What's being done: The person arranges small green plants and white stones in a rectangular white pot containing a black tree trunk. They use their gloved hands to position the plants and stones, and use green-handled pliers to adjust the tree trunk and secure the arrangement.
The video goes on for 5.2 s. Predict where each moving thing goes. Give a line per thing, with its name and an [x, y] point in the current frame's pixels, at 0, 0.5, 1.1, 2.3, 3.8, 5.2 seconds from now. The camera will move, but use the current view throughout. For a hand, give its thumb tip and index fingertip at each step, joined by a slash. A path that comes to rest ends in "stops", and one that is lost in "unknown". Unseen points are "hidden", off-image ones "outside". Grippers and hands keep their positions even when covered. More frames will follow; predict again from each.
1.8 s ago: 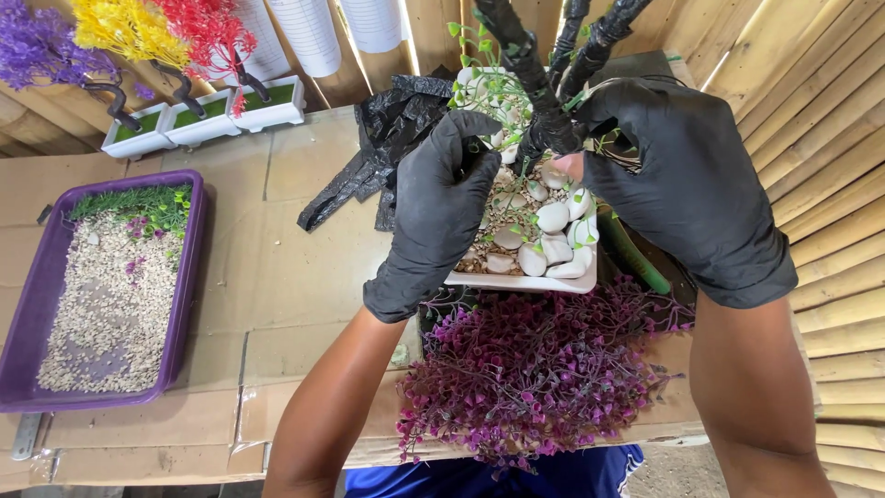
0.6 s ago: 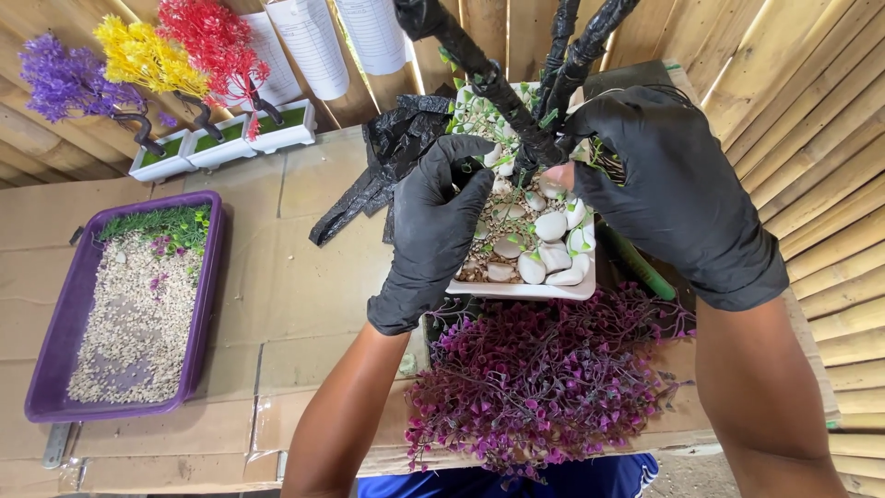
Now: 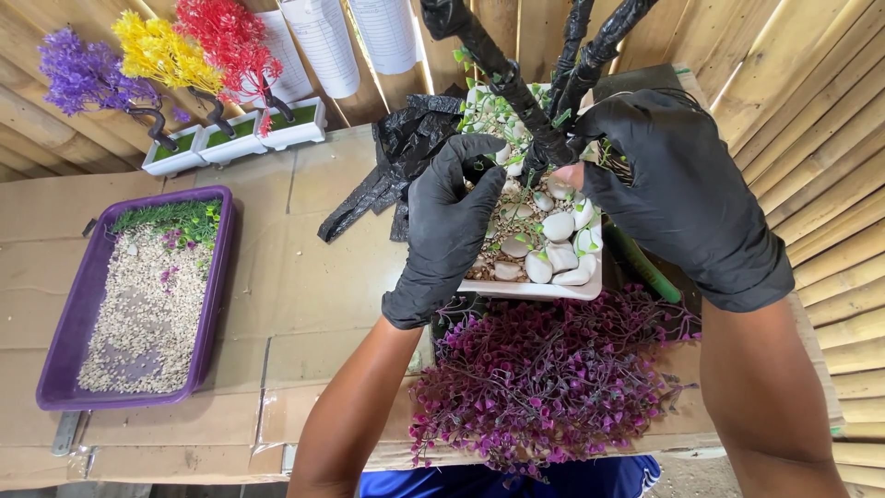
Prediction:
left hand: [495, 170]/[500, 149] [496, 170]/[496, 149] [498, 170]/[498, 146] [498, 173]/[501, 149] [531, 159]/[507, 146] [535, 161]/[537, 152]
right hand: [555, 172]/[588, 132] [557, 168]/[588, 132] [555, 167]/[590, 132] [553, 170]/[601, 139] [563, 187]/[592, 143] [586, 150]/[580, 136]

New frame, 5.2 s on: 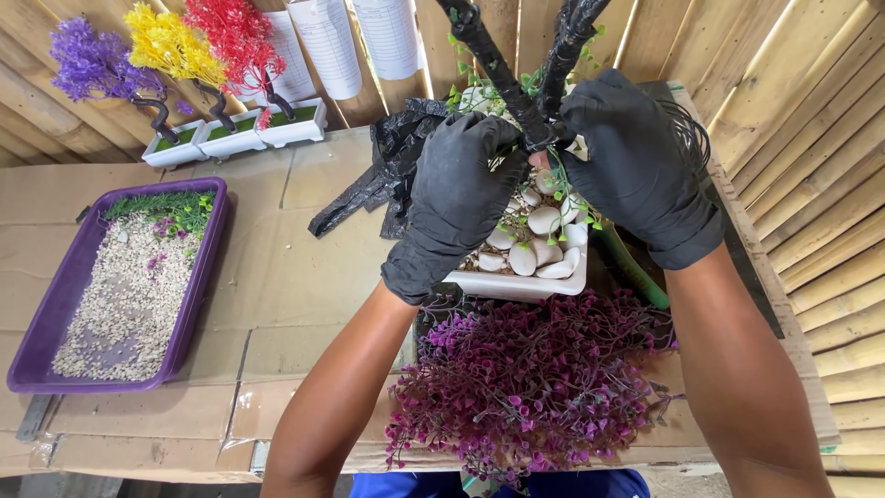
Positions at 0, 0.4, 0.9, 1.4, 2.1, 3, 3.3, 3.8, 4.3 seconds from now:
left hand: [522, 151]/[525, 143] [511, 151]/[514, 160] [521, 154]/[527, 152] [518, 150]/[520, 151] [511, 153]/[492, 170] [514, 151]/[488, 172] [528, 149]/[530, 139] [514, 145]/[524, 135] [537, 150]/[486, 169]
right hand: [573, 141]/[567, 126] [566, 146]/[566, 128] [579, 146]/[558, 135] [593, 154]/[560, 129] [576, 159]/[559, 104] [588, 157]/[566, 126] [592, 144]/[560, 128] [584, 149]/[555, 133] [589, 155]/[566, 130]

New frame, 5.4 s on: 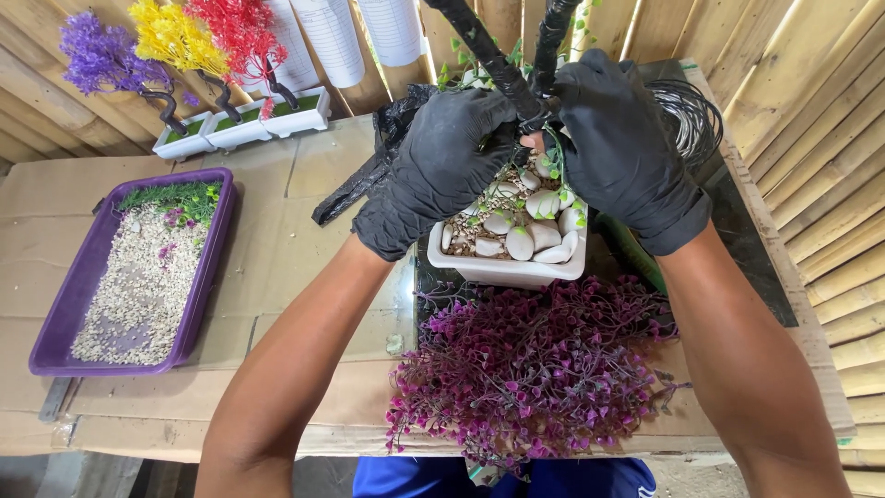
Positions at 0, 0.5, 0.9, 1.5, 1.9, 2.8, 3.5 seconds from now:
green leafy artificial sprig: [564, 172] [570, 164] [596, 160] [607, 148] stops
left hand: [499, 134]/[507, 130] [492, 143]/[483, 132] [446, 173]/[433, 167] [449, 196]/[436, 183] [410, 267]/[405, 243] [451, 396]/[453, 348] [454, 386]/[454, 346]
right hand: [577, 129]/[545, 101] [535, 142]/[556, 98] [566, 121]/[571, 102] [605, 88]/[605, 78] [613, 83]/[625, 83] [565, 363]/[571, 342] outside/[483, 459]

